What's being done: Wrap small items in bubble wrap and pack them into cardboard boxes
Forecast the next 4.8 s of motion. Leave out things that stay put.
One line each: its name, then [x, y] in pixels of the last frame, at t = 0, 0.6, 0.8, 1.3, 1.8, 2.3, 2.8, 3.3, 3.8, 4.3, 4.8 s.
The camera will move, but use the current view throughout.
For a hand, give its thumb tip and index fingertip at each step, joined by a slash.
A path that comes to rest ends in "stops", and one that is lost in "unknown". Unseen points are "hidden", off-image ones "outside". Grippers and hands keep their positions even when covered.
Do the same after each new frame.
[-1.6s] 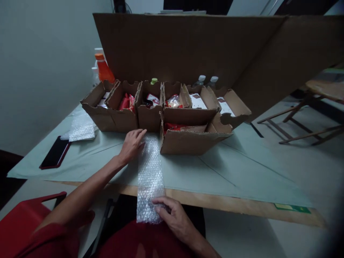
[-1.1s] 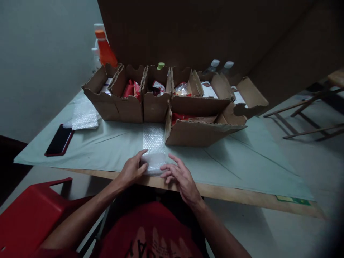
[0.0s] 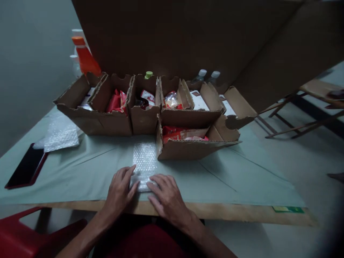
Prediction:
bubble wrap strip: [144, 168] [147, 165] [147, 161] [146, 195] [148, 197] [165, 198] [222, 135] [176, 142] [173, 145] hidden hidden
cardboard box with red and pink packets: [192, 138] [192, 138] [192, 138] [192, 138] [192, 138] [192, 138] [195, 144] [191, 148] [185, 142] [179, 143] [142, 142]
left hand: [135, 180]/[136, 167] [139, 171]/[138, 160] [131, 175]/[125, 164] [143, 190]/[146, 180] [150, 196]/[148, 186] [161, 201]/[163, 188] [171, 152]/[181, 151] [168, 154]/[181, 153] [170, 150]/[182, 150] [175, 156]/[164, 140] [146, 166]/[134, 156]
right hand: [150, 192]/[147, 185] [151, 185]/[147, 175] [153, 171]/[149, 166] [156, 189]/[156, 173] [156, 199]/[155, 193] [173, 198]/[169, 194] [234, 132]/[226, 130] [185, 142]/[181, 141] [179, 141]/[178, 142] [211, 153]/[209, 145] [187, 168]/[186, 157]

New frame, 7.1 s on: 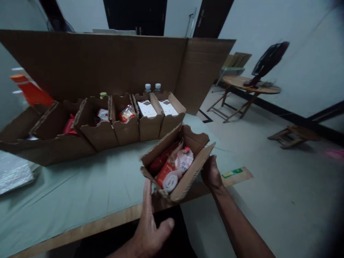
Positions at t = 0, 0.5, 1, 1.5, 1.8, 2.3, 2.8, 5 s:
bubble wrap strip: [170, 181] [200, 180] hidden hidden hidden hidden hidden hidden
cardboard box with red and pink packets: [176, 163] [195, 169] [197, 126] [192, 115] [189, 111] stops
cardboard box with white carton: [170, 113] [170, 113] [170, 113] [170, 113] [170, 113] [192, 145] [199, 155] [125, 140]
left hand: [169, 217]/[150, 181] [179, 184]/[177, 171] [183, 161]/[185, 145] [157, 175]/[162, 166] [156, 173]/[160, 167] [151, 171]/[153, 161] [170, 158]/[166, 144] [57, 186]/[51, 176]
right hand: [207, 154]/[191, 143] [203, 194]/[202, 180] [204, 139]/[202, 133] [201, 128]/[198, 124] [178, 124]/[175, 113] [217, 166]/[209, 164] [206, 179]/[210, 172] unknown

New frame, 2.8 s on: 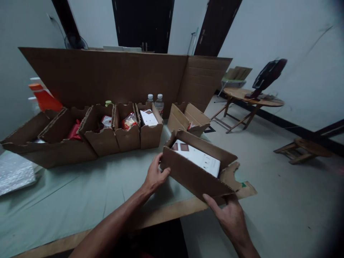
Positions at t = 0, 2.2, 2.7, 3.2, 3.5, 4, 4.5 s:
cardboard box with white carton: [198, 166] [124, 147] stops
bubble wrap strip: [16, 174] [16, 174] [11, 169] [68, 229] [104, 200] [110, 199] [110, 197]
left hand: [168, 168]/[165, 153] [55, 190]/[51, 179] outside outside [59, 209]/[48, 222] [89, 206]/[94, 202] [73, 208]/[74, 202]

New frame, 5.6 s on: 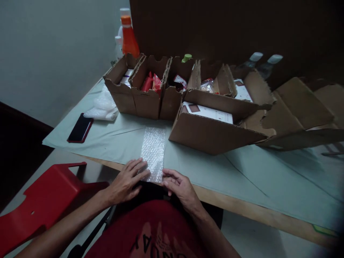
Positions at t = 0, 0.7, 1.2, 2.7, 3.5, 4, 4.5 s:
bubble wrap strip: [153, 155] [155, 149] [152, 149] [172, 169] hidden hidden [248, 124]
left hand: [137, 183]/[148, 173] [145, 158]/[148, 146] [144, 162]/[147, 150] [164, 166]/[161, 154] [176, 138]/[174, 129] [176, 139]/[174, 130] [178, 138]/[173, 123]
right hand: [162, 181]/[161, 171] [162, 161]/[161, 150] [158, 164]/[153, 162] [174, 175]/[170, 166] [246, 115]/[237, 118] [243, 118]/[237, 120] [244, 152]/[249, 139]

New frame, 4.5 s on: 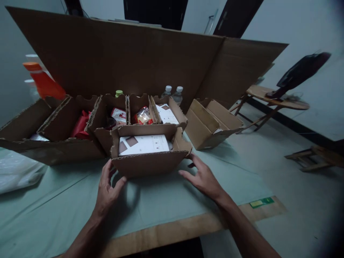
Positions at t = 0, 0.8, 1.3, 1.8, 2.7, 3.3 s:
cardboard box with white carton: [149, 150] [145, 155] [146, 193] [193, 173] [200, 143] [191, 124]
bubble wrap strip: [170, 145] [176, 169] [180, 186] hidden hidden hidden
left hand: [123, 175]/[115, 159] [122, 191]/[113, 176] [117, 225]/[112, 208] [166, 186]/[161, 171] [191, 174]/[185, 159] [191, 177]/[189, 164]
right hand: [180, 168]/[180, 154] [170, 180]/[169, 168] [183, 223]/[185, 180] [222, 204]/[217, 182] [200, 167]/[208, 161] [187, 150]/[184, 138]

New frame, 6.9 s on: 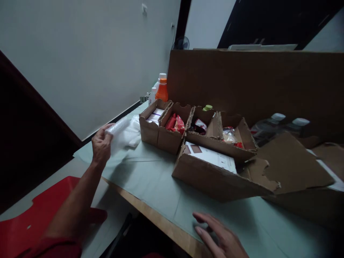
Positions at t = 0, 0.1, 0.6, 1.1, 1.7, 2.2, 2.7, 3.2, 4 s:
bubble wrap strip: [119, 131] [126, 144] [195, 226] [213, 254] [203, 225] [188, 217] [194, 222] [170, 214] [163, 192]
left hand: [114, 132]/[115, 126] [118, 144]/[120, 137] [152, 185]/[153, 174] [162, 206]/[167, 207] [164, 196]/[171, 189] [162, 228]/[171, 207] [149, 199]/[145, 197] [153, 161]/[155, 157] [150, 218]/[154, 205]
right hand: [194, 222]/[187, 208] [184, 214]/[182, 193] [198, 226]/[196, 230] outside [246, 232]/[242, 222] [230, 249]/[224, 227] [244, 238]/[242, 235] outside [176, 218]/[172, 212]

